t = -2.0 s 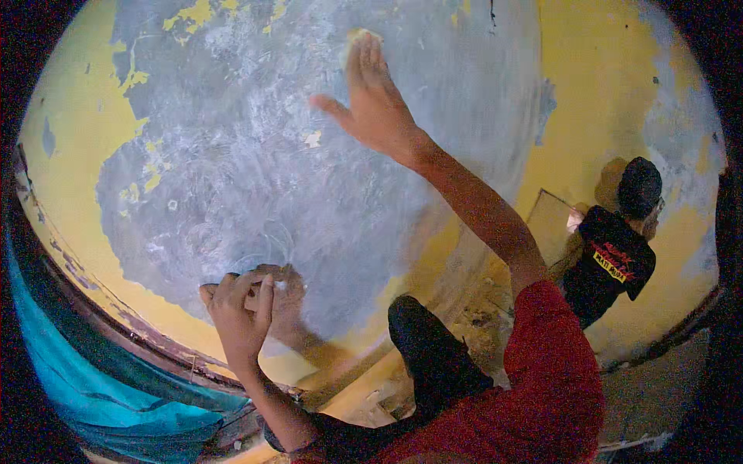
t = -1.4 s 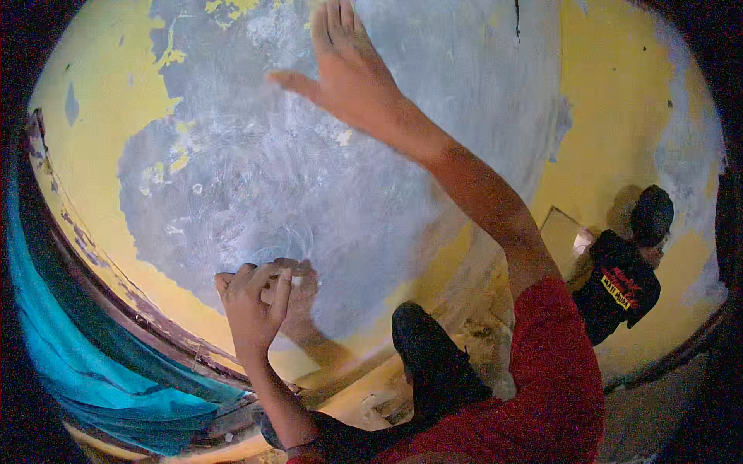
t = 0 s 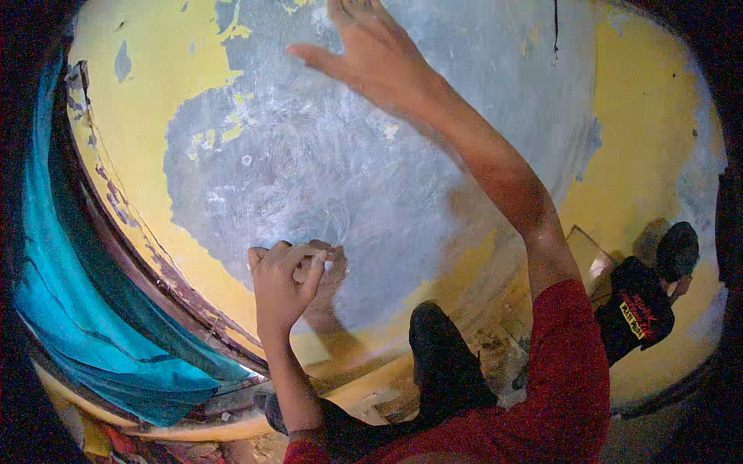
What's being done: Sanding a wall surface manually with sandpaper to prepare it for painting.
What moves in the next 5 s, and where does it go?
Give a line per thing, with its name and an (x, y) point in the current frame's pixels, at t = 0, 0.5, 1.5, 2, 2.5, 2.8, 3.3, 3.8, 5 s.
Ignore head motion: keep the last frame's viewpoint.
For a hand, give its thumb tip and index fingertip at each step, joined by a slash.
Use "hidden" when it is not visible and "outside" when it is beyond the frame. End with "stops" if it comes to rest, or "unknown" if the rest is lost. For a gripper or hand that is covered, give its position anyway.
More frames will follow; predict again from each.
folded pale sandpaper sheet: (346, 7) hidden hidden (228, 82) (261, 168) (295, 193) (317, 212) (326, 227) (218, 138)
left hand: (322, 255)/(317, 254) (323, 257)/(319, 256) (324, 263)/(318, 260) (322, 263)/(320, 261) (322, 266)/(318, 259) (320, 277)/(316, 270) (331, 267)/(300, 227) (371, 252)/(325, 227) (281, 149)/(218, 137)
right hand: (297, 53)/outside (280, 48)/outside (213, 69)/outside (222, 180)/(225, 90) (269, 254)/(247, 180) (312, 253)/(288, 199) (330, 258)/(311, 224) (391, 287)/(384, 279) (366, 395)/(366, 394)

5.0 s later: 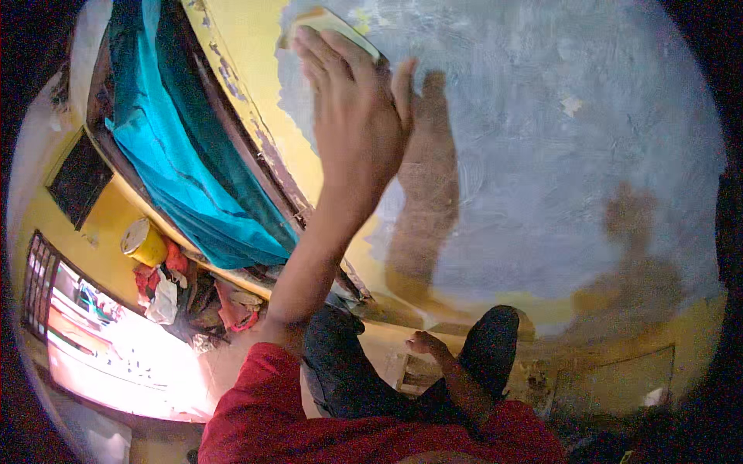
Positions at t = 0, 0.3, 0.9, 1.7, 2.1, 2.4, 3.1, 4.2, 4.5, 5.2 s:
folded pale sandpaper sheet: (331, 35) (278, 49) (259, 66) (252, 44) (248, 53) (309, 38) (272, 133) (310, 177) (304, 186) (331, 186)
left hand: (408, 64)/(333, 34) (328, 56)/(275, 39) (333, 75)/(261, 61) (304, 66)/(283, 32) (318, 72)/(289, 50) (394, 60)/(331, 24) (339, 148)/(282, 123) (371, 188)/(315, 169) (375, 199)/(321, 182) (399, 205)/(339, 177)
right hand: (405, 340)/(406, 339) (404, 341)/(403, 343) (395, 349)/(410, 349) (409, 342)/(417, 341) (407, 346)/(417, 345) (437, 342)/(448, 343) (400, 344)/(414, 346) (410, 350)/(420, 343) (404, 353)/(414, 348) (411, 349)/(421, 342)

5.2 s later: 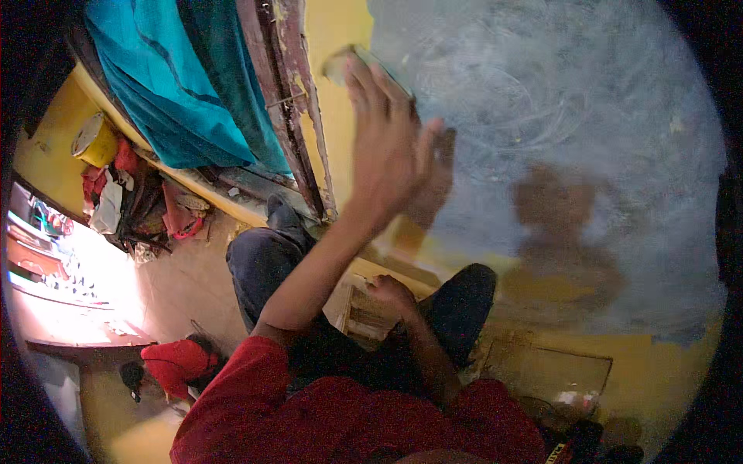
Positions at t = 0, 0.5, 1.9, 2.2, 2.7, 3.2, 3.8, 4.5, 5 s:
folded pale sandpaper sheet: (363, 73) (323, 64) (378, 127) (404, 142) (332, 108) (368, 133) (379, 153) (391, 157) (365, 143)
left hand: (443, 124)/(379, 64) (395, 107)/(339, 61) (431, 167)/(390, 125) (452, 185)/(419, 136) (399, 148)/(357, 115) (425, 168)/(376, 131) (430, 184)/(386, 148) (445, 199)/(407, 157) (424, 185)/(378, 142)

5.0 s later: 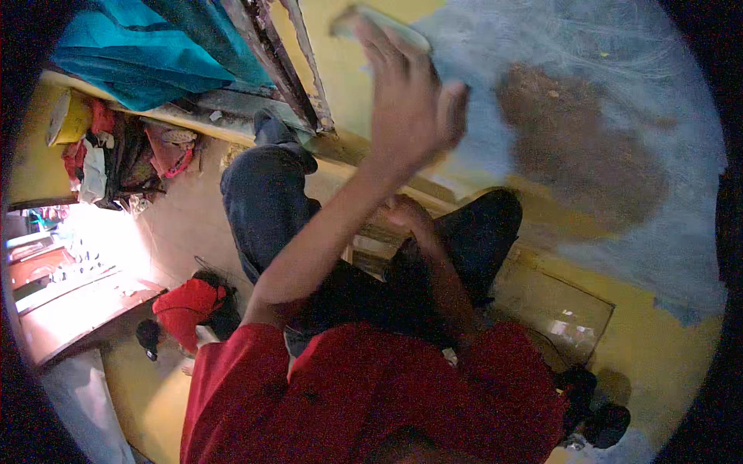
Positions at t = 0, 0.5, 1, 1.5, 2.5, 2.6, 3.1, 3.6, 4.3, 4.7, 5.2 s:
folded pale sandpaper sheet: (380, 28) (324, 34) (338, 40) (354, 48) (357, 59) (398, 73) (339, 45) (360, 65) (316, 53) (331, 52) (338, 47)
left hand: (466, 88)/(399, 27) (404, 64)/(366, 38) (390, 56)/(377, 48) (438, 92)/(368, 43) (415, 93)/(391, 65) (443, 107)/(402, 69) (409, 78)/(372, 51) (412, 92)/(385, 65) (396, 79)/(366, 50) (393, 78)/(355, 52) (405, 71)/(355, 35)

